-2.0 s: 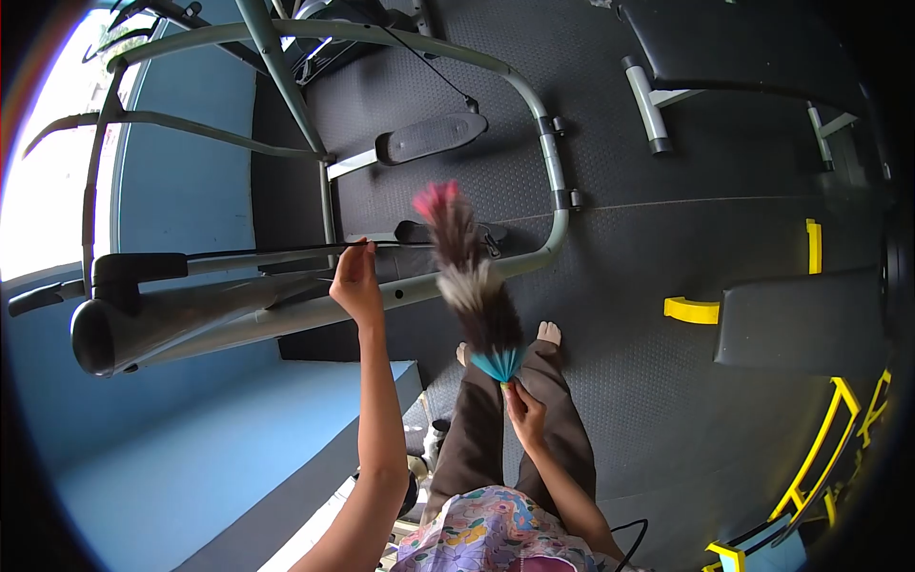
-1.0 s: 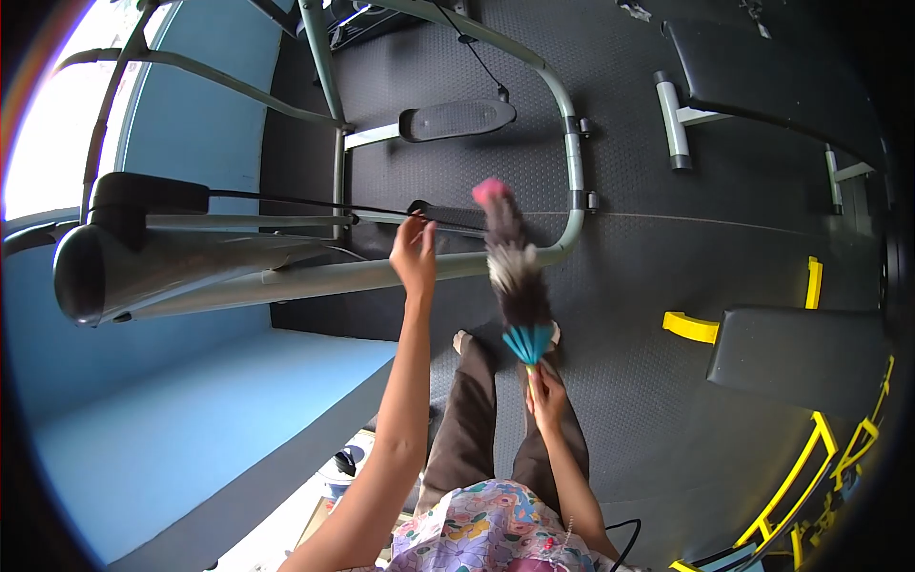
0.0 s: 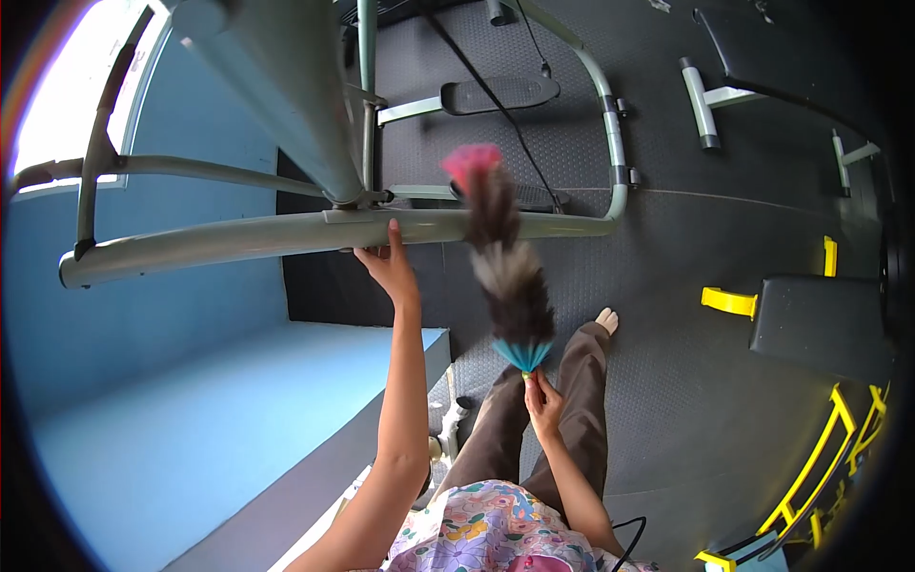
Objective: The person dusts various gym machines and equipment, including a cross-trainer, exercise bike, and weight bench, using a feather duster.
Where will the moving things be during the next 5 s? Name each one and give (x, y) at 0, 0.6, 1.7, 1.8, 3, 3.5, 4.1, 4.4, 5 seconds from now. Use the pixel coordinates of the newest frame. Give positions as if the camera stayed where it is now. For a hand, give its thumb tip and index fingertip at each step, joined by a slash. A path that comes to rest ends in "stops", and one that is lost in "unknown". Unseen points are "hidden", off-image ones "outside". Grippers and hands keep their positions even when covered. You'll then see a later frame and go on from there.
feather duster: (510, 279) (554, 281) (604, 247) (609, 244) (631, 250) (639, 239) (648, 230) (643, 222) (645, 141)
left hand: (391, 225)/(364, 226) (462, 220)/(441, 219) (506, 217)/(480, 222) (508, 217)/(481, 221) (555, 223)/(522, 231) (591, 232)/(574, 227) (587, 233)/(592, 240) (586, 234)/(592, 236) (606, 216)/(618, 226)
right hand: (528, 381)/(533, 368) (573, 366)/(572, 359) (643, 314)/(644, 307) (640, 315)/(641, 308) (642, 305)/(643, 297) (643, 295)/(642, 290) (659, 281)/(661, 276) (662, 265)/(665, 260) (680, 184)/(681, 177)

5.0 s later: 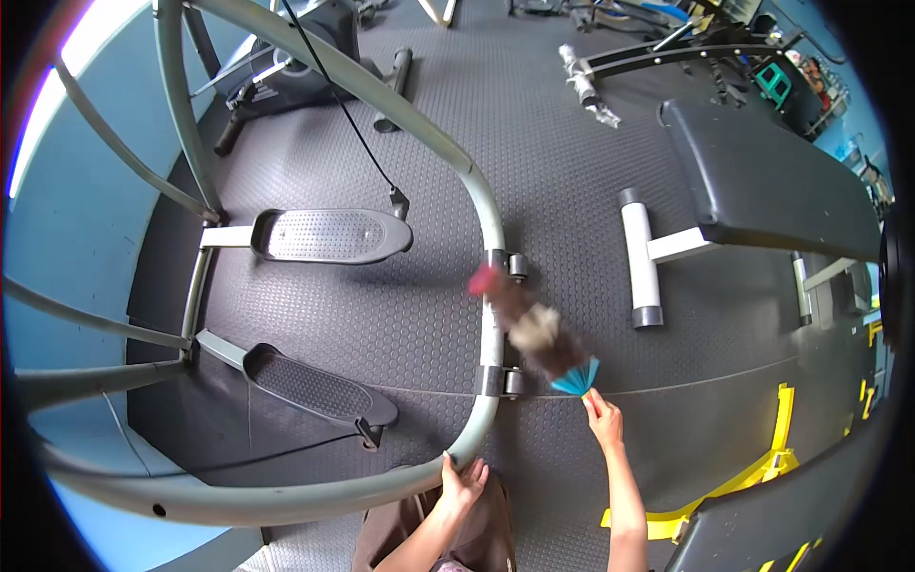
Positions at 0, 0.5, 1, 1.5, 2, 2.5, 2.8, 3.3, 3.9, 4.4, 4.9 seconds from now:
feather duster: (538, 332) (509, 297) (505, 299) (387, 267) (371, 244) (321, 242) (356, 259) (421, 282) (336, 224) (292, 271) (378, 274)
black air walker foot pedal: (330, 236) (330, 236) (330, 236) (323, 235) (324, 235) (354, 238) (373, 233) (427, 222) (454, 217) (463, 209) (435, 216)
left hand: (444, 452)/(468, 460) (504, 343)/(479, 330) (498, 339)/(477, 327) (325, 252)/(331, 264) (336, 256)/(339, 264) (288, 253)/(278, 256) (311, 252)/(310, 255) (364, 247)/(362, 250) (407, 245)/(404, 245) (418, 240)/(413, 238) (389, 266)/(385, 249)
right hand: (585, 403)/(590, 391) (577, 354)/(578, 339) (577, 340)/(577, 326) (449, 340)/(455, 329) (406, 318)/(413, 307) (367, 315)/(374, 300) (393, 340)/(401, 325) (456, 391)/(466, 373) (365, 342)/(384, 328) (345, 332)/(364, 321) (432, 375)/(439, 362)

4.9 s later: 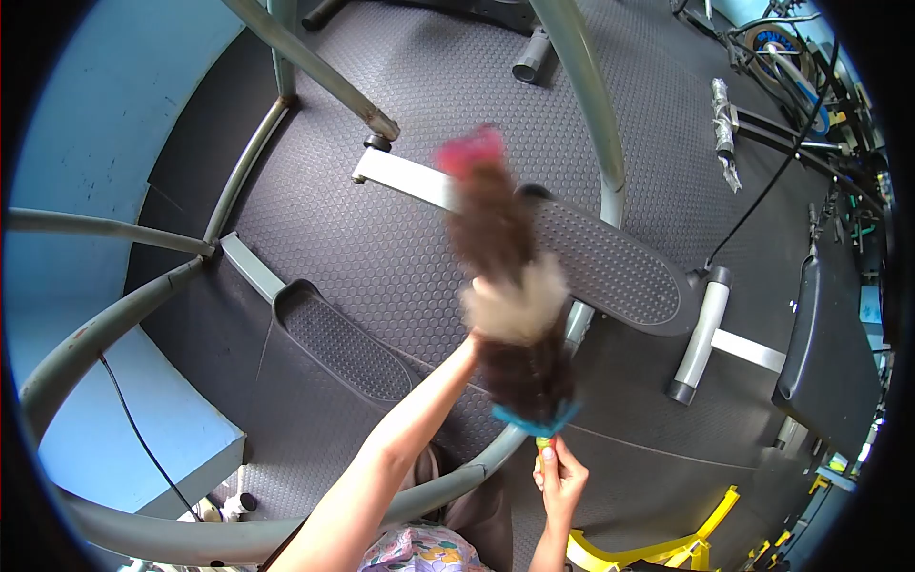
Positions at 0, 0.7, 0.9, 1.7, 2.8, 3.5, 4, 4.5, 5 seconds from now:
feather duster: (513, 300) (589, 305) (605, 286) (655, 191) (469, 429) (434, 394) (376, 369) (320, 347) (274, 309)
black air walker foot pedal: (598, 260) (504, 228) (482, 221) (455, 203) (437, 189) stops
left hand: (522, 288)/(527, 268) (439, 224)/(432, 228) (414, 216)/(408, 217) (397, 214)/(387, 212) (267, 501)/(269, 490) (343, 369)/(329, 359) (348, 373)/(336, 363) (358, 381)/(347, 372) (361, 383)/(350, 374)
right hand: (543, 447)/(549, 429) (596, 420)/(605, 407) (614, 397)/(625, 381) (651, 357)/(665, 335) (521, 486)/(526, 469) (497, 445)/(502, 430) (448, 401)/(452, 388) (403, 383)/(402, 368) (336, 330)/(340, 325)

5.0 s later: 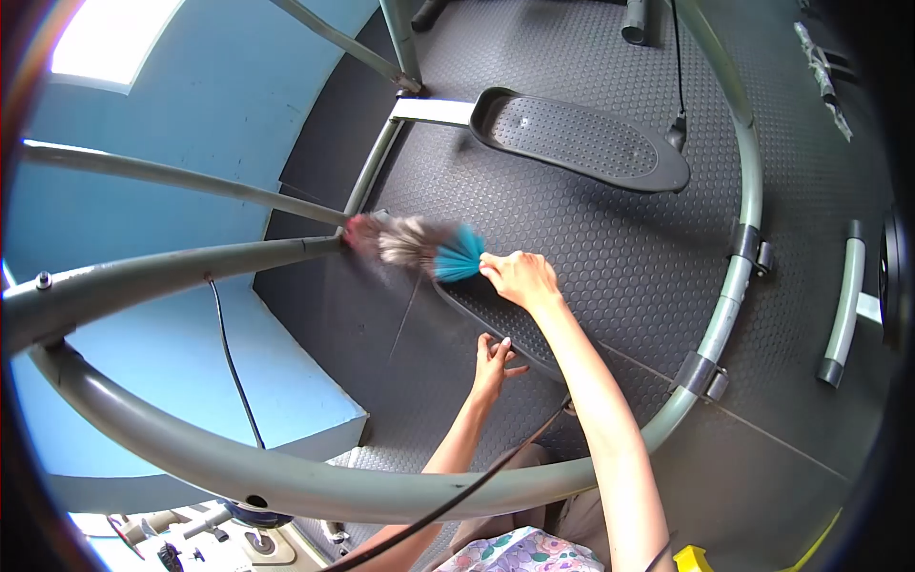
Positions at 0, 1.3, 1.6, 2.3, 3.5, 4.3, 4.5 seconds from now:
feather duster: (416, 245) (615, 537) (556, 554) outside (395, 548) (394, 531) (357, 497)
left hand: (509, 339)/(497, 333) (287, 535)/(249, 462) (284, 537)/(242, 463) (298, 518)/(237, 462) (152, 310)/(131, 285) stops
right hand: (484, 267)/(490, 264) outside outside unknown

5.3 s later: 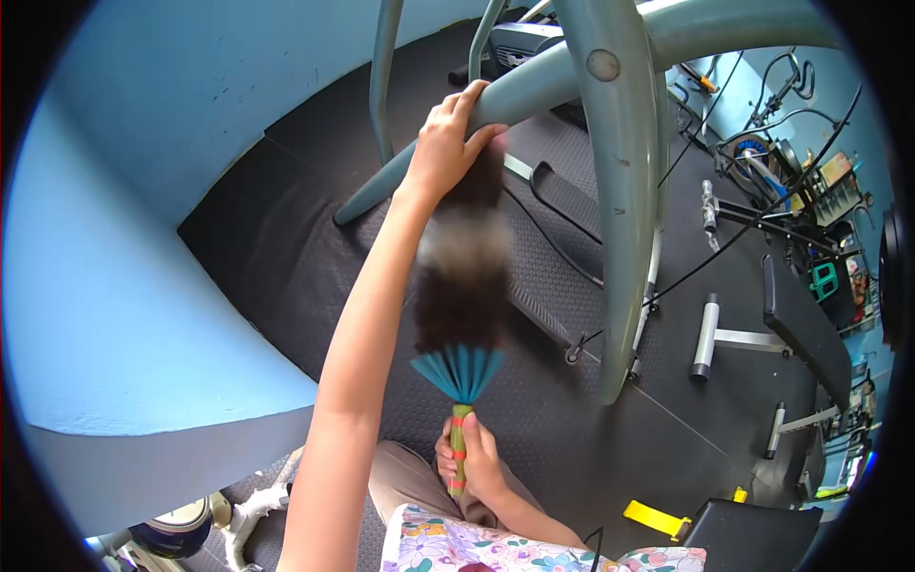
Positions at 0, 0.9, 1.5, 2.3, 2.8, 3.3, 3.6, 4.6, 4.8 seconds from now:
feather duster: (463, 286) (411, 315) (436, 221) (356, 234) (330, 216) (376, 246) (388, 231) (450, 299) (464, 344)
left hand: (500, 127)/(482, 81) (455, 128)/(444, 92) (375, 202)/(364, 174) (351, 192)/(348, 160) (376, 191)/(370, 161) (376, 184)/(371, 162) (375, 176)/(373, 166) (454, 154)/(448, 117) (476, 144)/(477, 105)
right hand: (479, 420)/(452, 440) (495, 381)/(502, 382) (441, 325)/(437, 337) (353, 289)/(345, 306) (312, 270)/(302, 284) (382, 293)/(373, 313) (410, 288)/(404, 309) (488, 410)/(469, 436) (517, 469)/(498, 491)

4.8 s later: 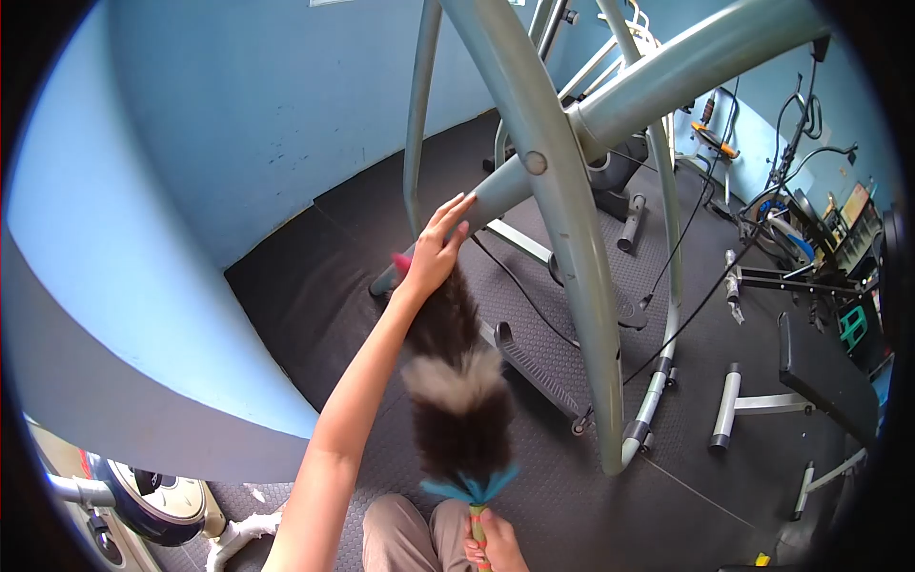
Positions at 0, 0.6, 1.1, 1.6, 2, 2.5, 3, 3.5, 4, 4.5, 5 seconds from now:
feather duster: (455, 389) (519, 315) (520, 307) (652, 398) (813, 259) (825, 247) (639, 484) (621, 496) (624, 499) (558, 502) (619, 508)
left hand: (469, 227)/(471, 196) (502, 210)/(497, 176) (502, 209)/(497, 175) (572, 181)/(512, 123) (541, 192)/(534, 169) (562, 223)/(529, 171) (633, 270)/(560, 209) (642, 294)/(559, 236) (645, 295)/(565, 242) (662, 302)/(576, 244) (623, 284)/(551, 234)
right hand: (489, 503)/(471, 522) (494, 422)/(467, 441) (490, 432)/(462, 449) (625, 558)/(592, 567) (702, 479)/(609, 514) (681, 488)/(598, 500) (604, 561)/(585, 571) (576, 561)/(566, 565) (582, 553)/(574, 557) (582, 565)/(592, 565) (622, 563)/(623, 566)

